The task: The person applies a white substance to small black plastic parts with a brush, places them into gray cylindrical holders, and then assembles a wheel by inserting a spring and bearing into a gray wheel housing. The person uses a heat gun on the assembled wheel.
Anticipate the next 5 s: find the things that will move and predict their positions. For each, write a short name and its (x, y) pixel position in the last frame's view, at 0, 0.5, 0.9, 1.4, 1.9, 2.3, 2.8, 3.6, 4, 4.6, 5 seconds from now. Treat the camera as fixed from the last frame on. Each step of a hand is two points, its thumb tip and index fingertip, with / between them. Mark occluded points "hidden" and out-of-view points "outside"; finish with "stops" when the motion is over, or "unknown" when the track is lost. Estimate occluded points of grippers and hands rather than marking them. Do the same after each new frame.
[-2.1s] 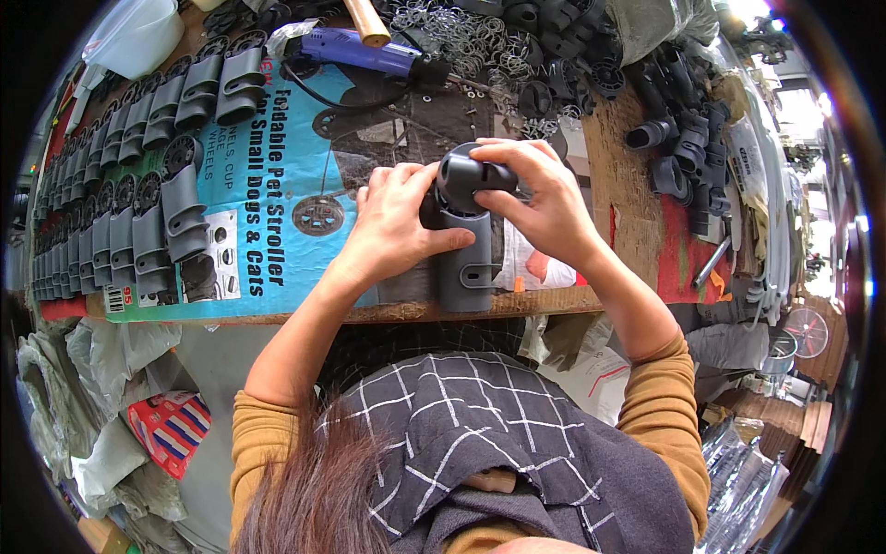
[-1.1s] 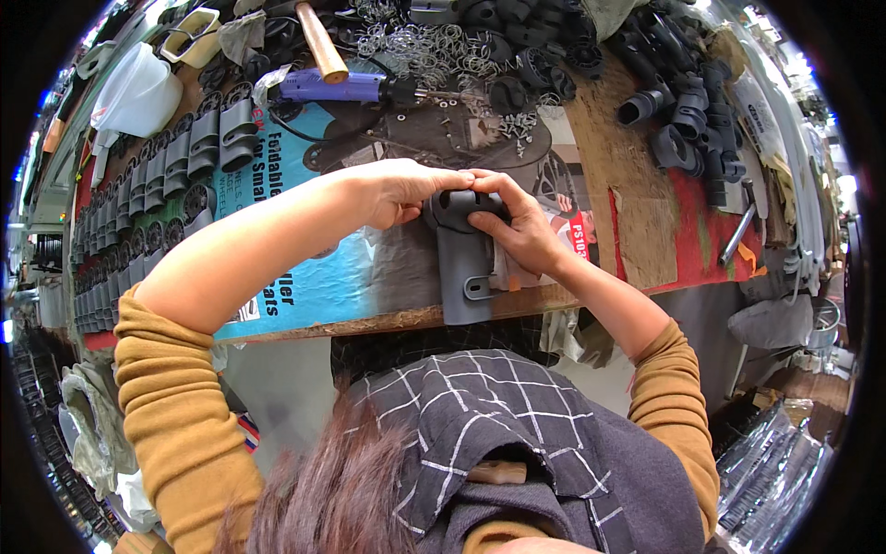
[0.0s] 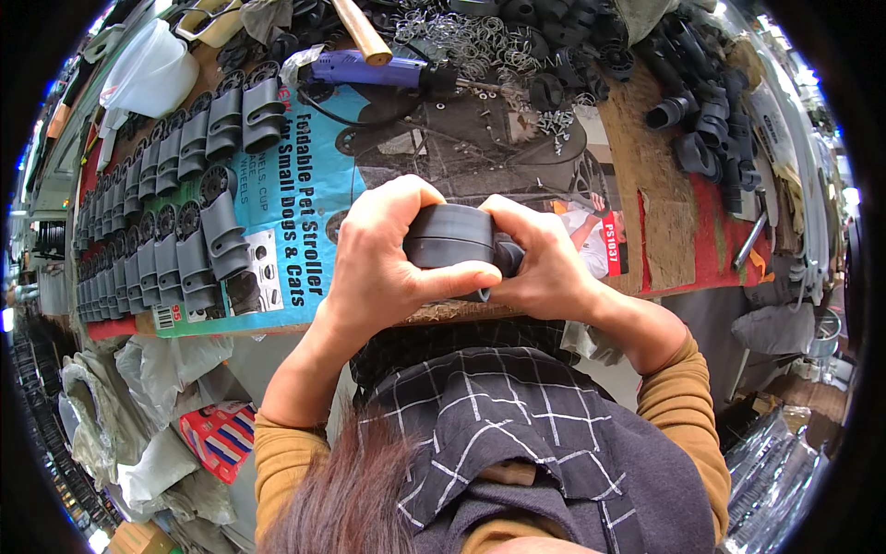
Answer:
gray tubular plastic wheel housing: (451, 255) (429, 271) (556, 354) (576, 382) (584, 380) (589, 382) (575, 398) (565, 345) (563, 389) (507, 264) (448, 264)
round gray plastic hub cap: (451, 224) (429, 291) (563, 332) (585, 368) (603, 391) (608, 391) (596, 380) (559, 365) (570, 367) (508, 291) (507, 300)
left hand: (487, 278)/(432, 221) (473, 330)/(425, 241) (573, 392)/(553, 319) (588, 410)/(578, 357) (635, 311)/(622, 368) (643, 309)/(628, 352) (610, 317)/(605, 344) (553, 379)/(568, 324) (560, 408)/(562, 361) (487, 290)/(502, 212) (437, 264)/(416, 220)
right hand: (473, 281)/(471, 232) (464, 287)/(451, 250) (565, 372)/(567, 329) (571, 405)/(583, 369) (583, 409)/(570, 362) (589, 400)/(572, 375) (603, 393)/(557, 387) (587, 363)/(579, 326) (565, 413)/(579, 380) (542, 283)/(543, 261) (461, 288)/(468, 253)

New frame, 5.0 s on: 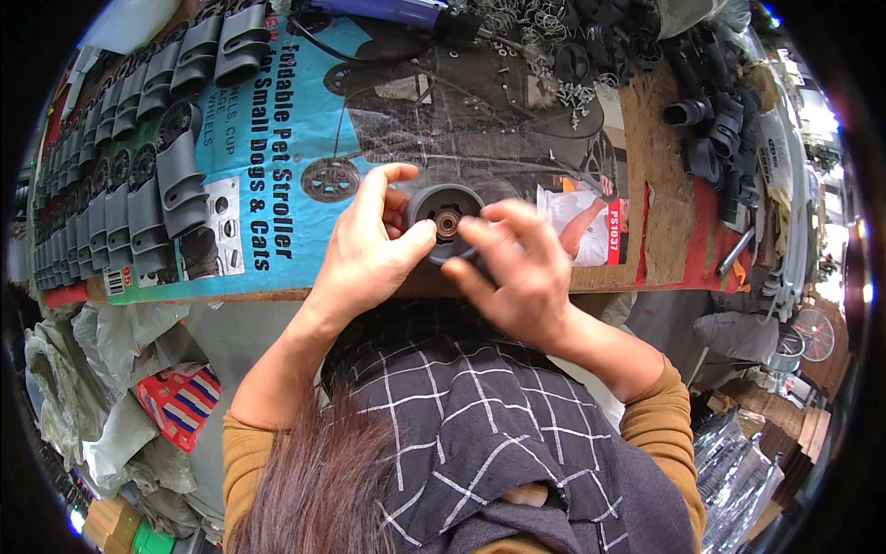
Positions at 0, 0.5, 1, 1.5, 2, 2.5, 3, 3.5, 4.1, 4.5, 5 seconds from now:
gray tubular plastic wheel housing: (443, 233) (502, 331) (517, 350) (452, 246) (435, 243) (451, 225) (456, 230) (473, 201) (456, 217) (456, 232) (450, 233)
round gray plastic hub cap: (509, 281) (505, 292) (525, 310) hidden hidden hidden hidden hidden hidden hidden hidden
left hand: (429, 231)/(407, 178) (476, 339)/(472, 249) (491, 339)/(507, 298) (491, 214)/(435, 116) (464, 205)/(453, 142) (490, 191)/(455, 128) (494, 182)/(455, 117) (501, 180)/(463, 113) (492, 185)/(455, 120) (492, 188)/(458, 121) (491, 187)/(463, 130)
right hand: (457, 262)/(471, 223) (514, 337)/(531, 287) (527, 332)/(548, 301) (432, 159)/(447, 175) (440, 182)/(469, 193) (454, 57)/(459, 55) (483, 83)/(490, 81) (421, 332)/(364, 323) (342, 395)/(333, 379) (472, 153)/(469, 137) (467, 145)/(462, 150)

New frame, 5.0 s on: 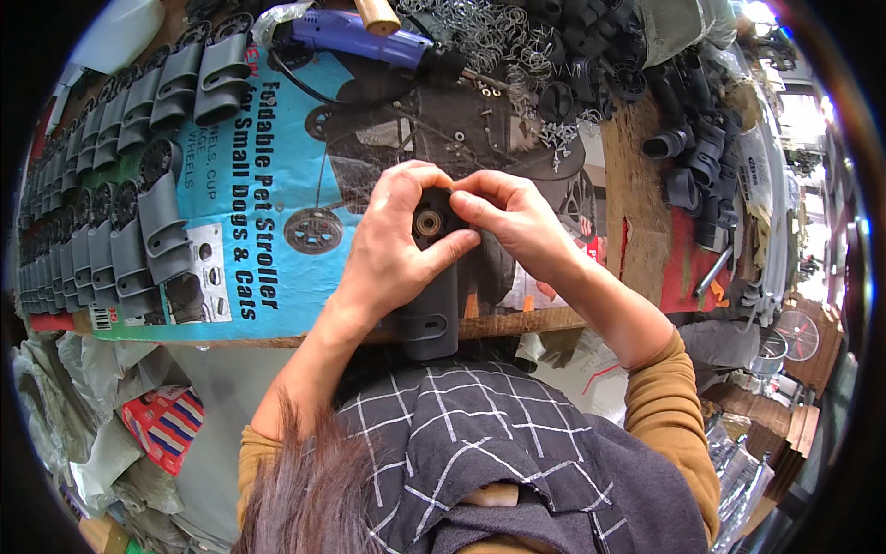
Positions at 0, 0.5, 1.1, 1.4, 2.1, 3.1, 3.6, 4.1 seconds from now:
gray tubular plastic wheel housing: (432, 284) (417, 288) (444, 263) (445, 268) (448, 269) (451, 268) stops
purple electric screwdriver: (367, 40) (367, 40) (367, 40) (367, 40) (367, 40) (367, 40) (355, 36) (646, 122)
wooden-handled hammer: (375, 14) (375, 14) (375, 14) (375, 14) (375, 14) (375, 14) outside outside
left hand: (472, 237)/(445, 180) (451, 240)/(427, 184) (479, 223)/(449, 163) (483, 222)/(451, 158) (479, 220)/(447, 160) (477, 214)/(468, 199) stops
right hand: (449, 193)/(443, 194) (432, 193)/(431, 202) (463, 139)/(468, 133) (466, 134)/(471, 129) (487, 204)/(487, 194) (438, 115)/(448, 109) (379, 62)/(372, 16) (576, 144)/(619, 82)

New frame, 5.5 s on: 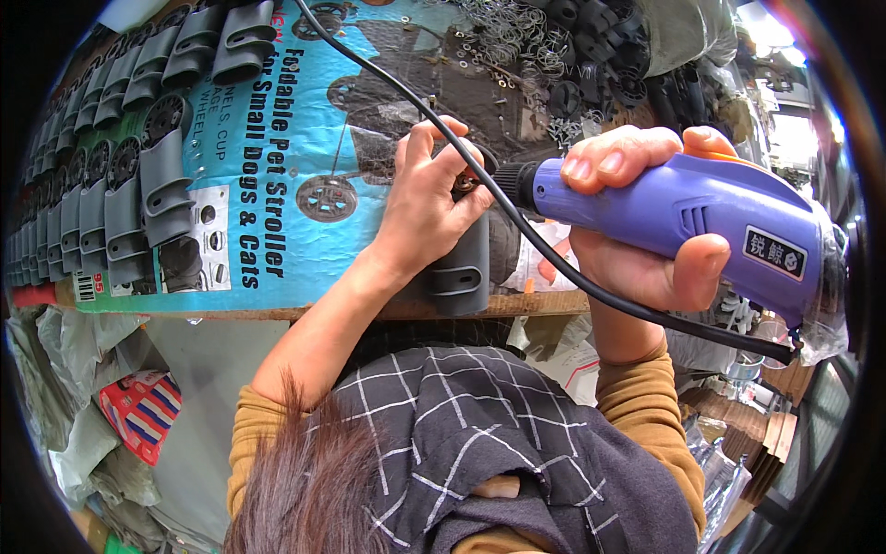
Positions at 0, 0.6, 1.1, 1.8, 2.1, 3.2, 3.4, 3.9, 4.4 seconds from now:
gray tubular plastic wheel housing: (461, 249) (462, 252) (453, 254) (255, 382) (285, 514) (488, 183) (685, 159) hidden hidden
round gray plastic hub cap: hidden hidden hidden (272, 340) (274, 479) (489, 112) (711, 129) hidden hidden
purple electric screwdriver: (678, 215) (657, 230) (668, 200) (495, 137) (478, 147) (546, 178) (546, 178) (492, 150) (661, 130)
left hand: (487, 194)/(479, 168) (479, 196)/(479, 141) (480, 191)/(481, 142) (306, 405)/(205, 346) (334, 506)/(235, 513) (503, 195)/(401, 83) (512, 207)/(474, 133) (346, 213)/(332, 184) (280, 27)/outside
right hand: (742, 288)/(698, 113) (654, 316)/(634, 98) (638, 269)/(574, 74) (495, 160)/(518, 114) (488, 168)/(501, 123) (490, 274)/(480, 151) (684, 162)/(681, 145) (486, 183)/(496, 125) (647, 138)/(672, 128)

